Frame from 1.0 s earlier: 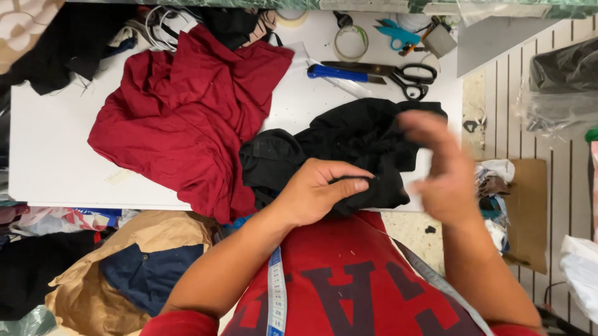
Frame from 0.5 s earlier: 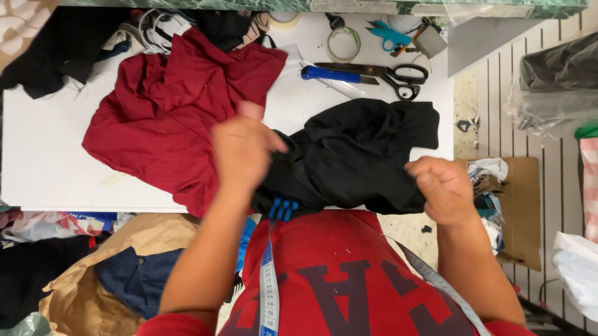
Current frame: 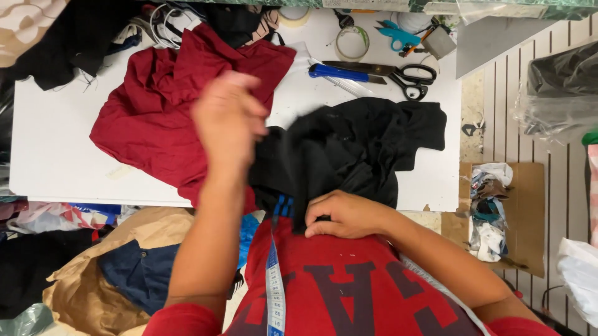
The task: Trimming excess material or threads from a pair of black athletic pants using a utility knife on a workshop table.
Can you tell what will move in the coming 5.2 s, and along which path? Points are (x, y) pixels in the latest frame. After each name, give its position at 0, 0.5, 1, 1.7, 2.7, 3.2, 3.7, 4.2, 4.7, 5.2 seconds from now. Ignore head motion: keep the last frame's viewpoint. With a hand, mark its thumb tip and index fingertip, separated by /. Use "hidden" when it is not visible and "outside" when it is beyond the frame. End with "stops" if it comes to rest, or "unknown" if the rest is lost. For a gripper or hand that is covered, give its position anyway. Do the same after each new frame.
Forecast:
black athletic pants: (341, 154) (343, 150) (334, 159) (340, 142) (343, 142) (344, 137) (345, 144) (350, 151) stops
left hand: (236, 76)/(250, 88) (334, 181)/(347, 176) (286, 199)/(301, 204) (246, 155)/(237, 152) (285, 135)/(289, 151) (310, 163)/(311, 133) (275, 110)/(292, 99) (233, 169)/(226, 173) (254, 159)/(249, 154) (206, 135)/(201, 126)
right hand: (306, 228)/(309, 229) (322, 229)/(328, 227) (354, 152)/(358, 128) (362, 213)/(353, 207) (389, 194)/(388, 174) (407, 176)/(414, 175) (397, 153)/(400, 146) (470, 161)/(473, 172) (465, 167)/(467, 174) (486, 151)/(509, 116)

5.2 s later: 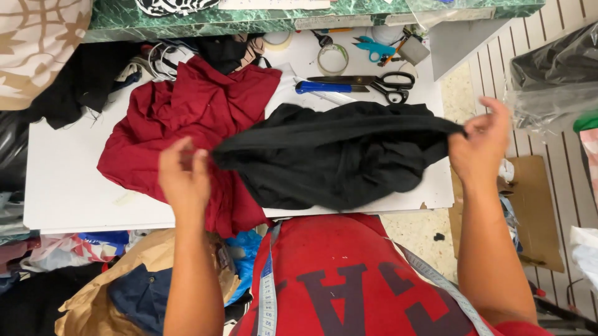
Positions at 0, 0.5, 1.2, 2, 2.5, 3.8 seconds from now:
black athletic pants: (338, 154) (336, 149) (325, 144) (320, 153) (324, 159) (320, 160)
left hand: (200, 153)/(195, 145) (270, 171)/(254, 172) (225, 152)/(218, 126) (271, 151)/(269, 145) (291, 166)/(290, 169) (275, 192)/(256, 154)
right hand: (464, 142)/(479, 107) (442, 143)/(440, 126) (444, 118)/(440, 100) (332, 140)/(336, 120) (462, 86)/(468, 85) (443, 166)/(453, 138)

